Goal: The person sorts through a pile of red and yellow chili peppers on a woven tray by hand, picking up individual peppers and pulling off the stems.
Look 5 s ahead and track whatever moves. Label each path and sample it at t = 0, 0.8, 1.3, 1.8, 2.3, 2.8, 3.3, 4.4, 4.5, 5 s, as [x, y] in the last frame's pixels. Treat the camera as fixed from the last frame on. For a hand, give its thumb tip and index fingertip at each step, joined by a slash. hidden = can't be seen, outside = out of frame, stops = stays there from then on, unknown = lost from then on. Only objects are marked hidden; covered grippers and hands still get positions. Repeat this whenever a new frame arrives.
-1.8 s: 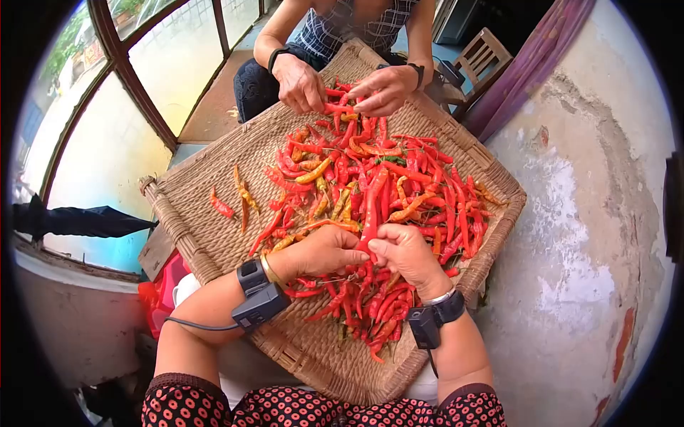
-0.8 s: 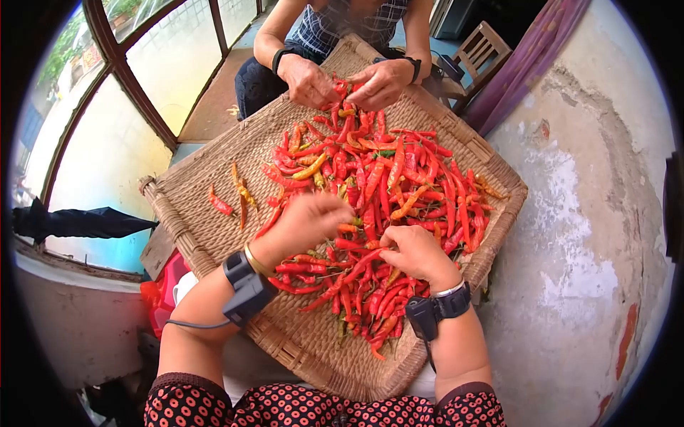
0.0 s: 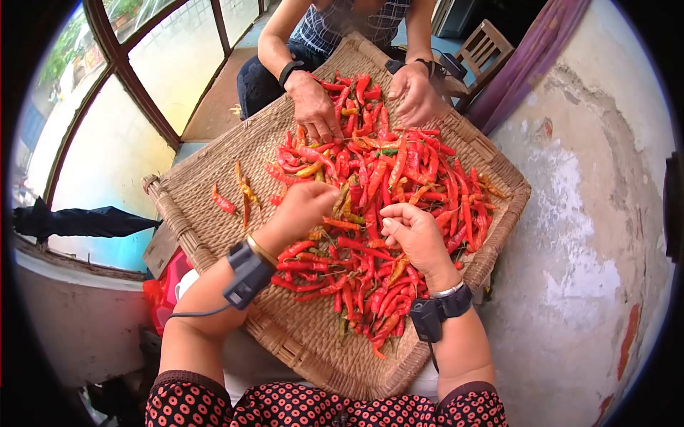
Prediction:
red chili pepper: hidden hidden hidden [366, 207] [312, 146] [318, 148] hidden hidden hidden hidden
left hand: [343, 200]/[344, 192] [349, 203]/[363, 196] [349, 205]/[358, 200] [356, 227]/[353, 236] [320, 173]/[326, 172] [359, 228]/[366, 222] [311, 170]/[317, 164] [355, 217]/[360, 213] [363, 230]/[367, 220] [308, 169]/[321, 174]
right hand: [384, 223]/[380, 216] [366, 238]/[366, 238] [375, 234]/[376, 212] [357, 265]/[351, 254] [361, 254]/[353, 252] [364, 241]/[359, 215] [365, 247]/[353, 233] [393, 218]/[395, 210] [381, 226]/[384, 221] [378, 226]/[382, 201]

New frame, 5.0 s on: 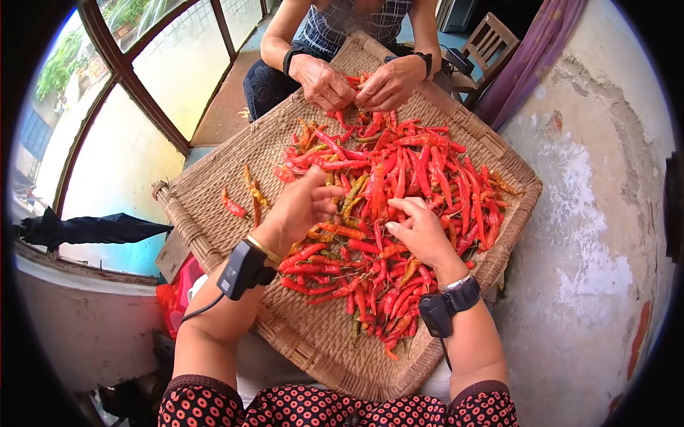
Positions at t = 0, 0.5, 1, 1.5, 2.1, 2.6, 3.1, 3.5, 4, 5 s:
orange-red chili pepper: hidden [355, 206] [344, 276] [344, 276] [344, 276] [344, 276] [344, 276] [344, 276] [344, 276] [356, 276]
red chili pepper: hidden hidden hidden hidden hidden hidden hidden [371, 209] [334, 168] hidden
left hand: [317, 171]/[330, 176] [361, 224]/[359, 231] [332, 190]/[335, 202] [370, 237]/[379, 232] [329, 178]/[331, 173] [355, 252]/[358, 237] [340, 190]/[342, 189] [364, 227]/[365, 216] [331, 183]/[331, 185] [340, 253]/[341, 250]
right hand: [389, 227]/[393, 202] [371, 242]/[365, 227] [383, 233]/[380, 232] [368, 246]/[364, 234] [378, 249]/[378, 231] [385, 233]/[381, 225] [375, 245]/[375, 224] [368, 240]/[362, 223] [360, 283]/[356, 275] [397, 263]/[396, 258]

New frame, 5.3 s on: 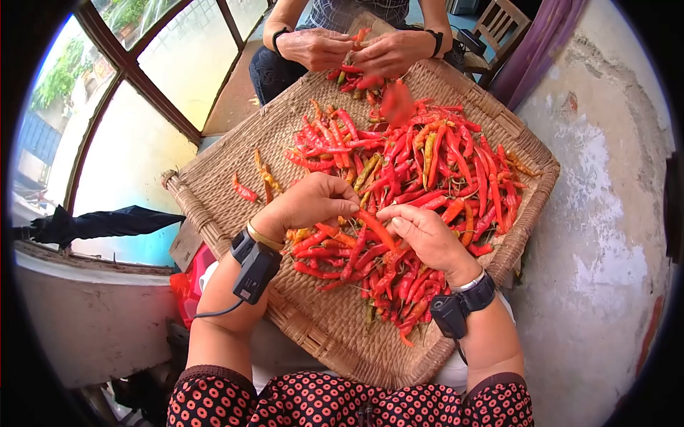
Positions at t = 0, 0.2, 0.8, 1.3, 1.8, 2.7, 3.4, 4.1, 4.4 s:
orange-red chili pepper: [376, 228] [357, 147] hidden hidden hidden hidden hidden hidden hidden
red chili pepper: hidden hidden [403, 198] [368, 186] [346, 148] hidden hidden hidden hidden
yellow chili pepper: hidden hidden hidden hidden hidden [392, 207] [336, 151] hidden hidden
left hand: [356, 208]/[355, 210] [325, 147]/[331, 147] [383, 216]/[385, 206] [367, 183]/[370, 186] [347, 157]/[358, 167] [384, 238]/[387, 230] [327, 147]/[334, 147] [374, 207]/[370, 196] [366, 187]/[365, 193]
right hand: [392, 224]/[382, 216] [401, 214]/[392, 206] [412, 201]/[416, 181] [379, 238]/[372, 223] [382, 242]/[382, 234] [389, 215]/[388, 221] [388, 228]/[389, 205] [382, 230]/[378, 208] [380, 238]/[370, 223]

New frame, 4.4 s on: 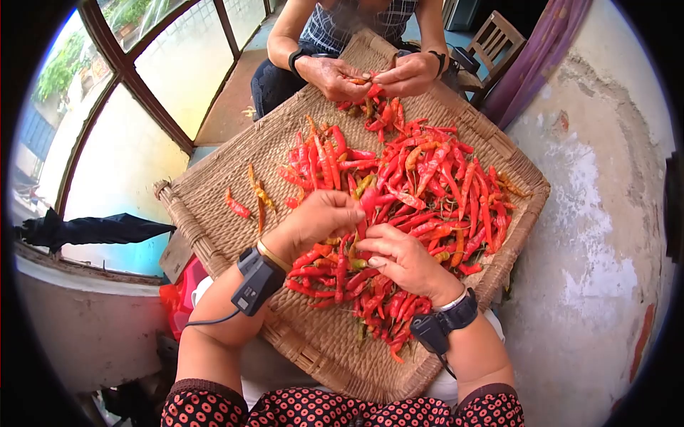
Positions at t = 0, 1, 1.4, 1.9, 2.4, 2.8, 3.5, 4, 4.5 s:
yellow-green chili pepper: [358, 263] [339, 145] [332, 118] [332, 118] hidden hidden hidden hidden hidden
plump red chili pepper: hidden hidden hidden hidden hidden hidden [382, 227] [395, 217] [378, 201]
left hand: [361, 209]/[359, 216] [334, 163]/[344, 158] [369, 231]/[374, 218] [337, 173]/[346, 162] [356, 219]/[364, 206] [345, 241]/[356, 230] [378, 250]/[375, 250] [339, 170]/[343, 160] [374, 242]/[370, 244]
right hand: [374, 260]/[364, 245] [397, 222]/[385, 216] [379, 231]/[377, 210] [377, 257]/[374, 237] [378, 279]/[381, 267] [370, 275]/[367, 263] [379, 242]/[375, 228] [397, 230]/[392, 210] [397, 225]/[392, 223]

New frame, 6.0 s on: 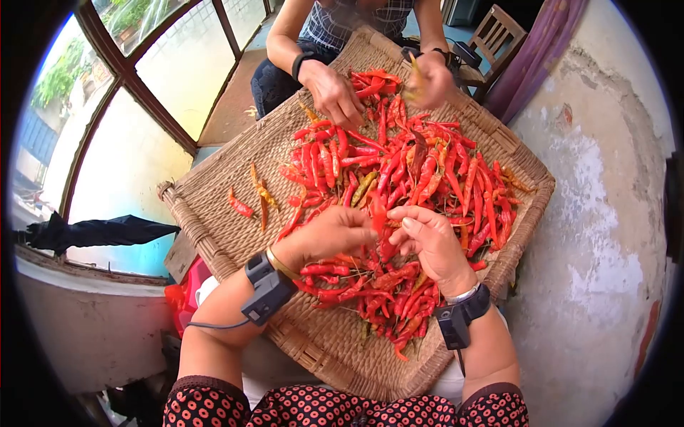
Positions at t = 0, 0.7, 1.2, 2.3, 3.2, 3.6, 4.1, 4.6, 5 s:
orange chili pepper: hidden hidden hidden hidden hidden [369, 229] [362, 135] stops
small yellow chili pepper: hidden hidden hidden hidden hidden hidden hidden [379, 241] [354, 149]
left hand: [378, 234]/[380, 239] [357, 230]/[360, 216] [375, 240]/[380, 232] [364, 244]/[366, 233] [352, 257]/[352, 248] [351, 233]/[350, 232] [326, 241]/[323, 232] [364, 244]/[366, 241] [332, 163]/[341, 152]
right hand: [404, 224]/[389, 221] [387, 233]/[380, 229] [402, 215]/[398, 206] [385, 236]/[380, 231] [375, 246]/[372, 236] [395, 222]/[388, 223] [390, 231]/[386, 225] [374, 252]/[373, 239] [395, 231]/[395, 219]

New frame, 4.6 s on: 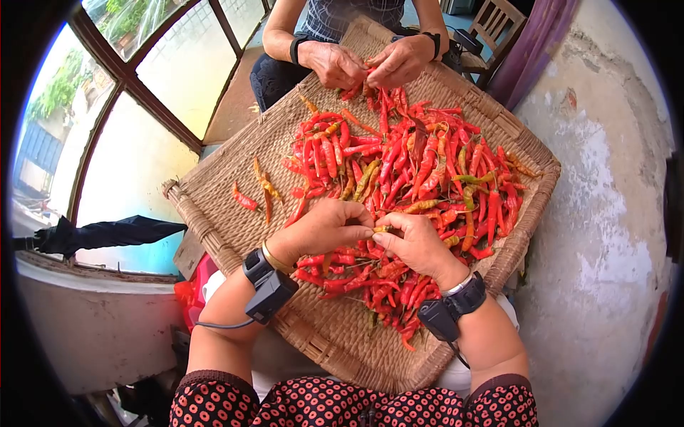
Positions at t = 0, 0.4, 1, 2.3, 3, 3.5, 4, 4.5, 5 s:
small yellow chili pepper: [382, 228] [352, 137] hidden hidden hidden hidden hidden hidden hidden
small red chili pepper: hidden hidden hidden [372, 212] [388, 236] hidden hidden hidden hidden
yellow-orange chili pepper: hidden hidden hidden hidden hidden [400, 221] [391, 205] [390, 206] hidden
left hand: [367, 233]/[368, 229] [331, 152]/[340, 141] [372, 230]/[381, 219] [366, 207]/[370, 198] [381, 241]/[384, 234] [347, 169]/[357, 170] [382, 226]/[381, 184] [384, 229]/[381, 237] [375, 200]/[382, 194]
right hand: [377, 241]/[376, 227] [397, 219]/[398, 206] [388, 253]/[393, 244] [375, 241]/[373, 225] [431, 217]/[405, 220] [404, 227]/[406, 215] [401, 215]/[401, 219] [417, 199]/[415, 195] [417, 199]/[415, 187]

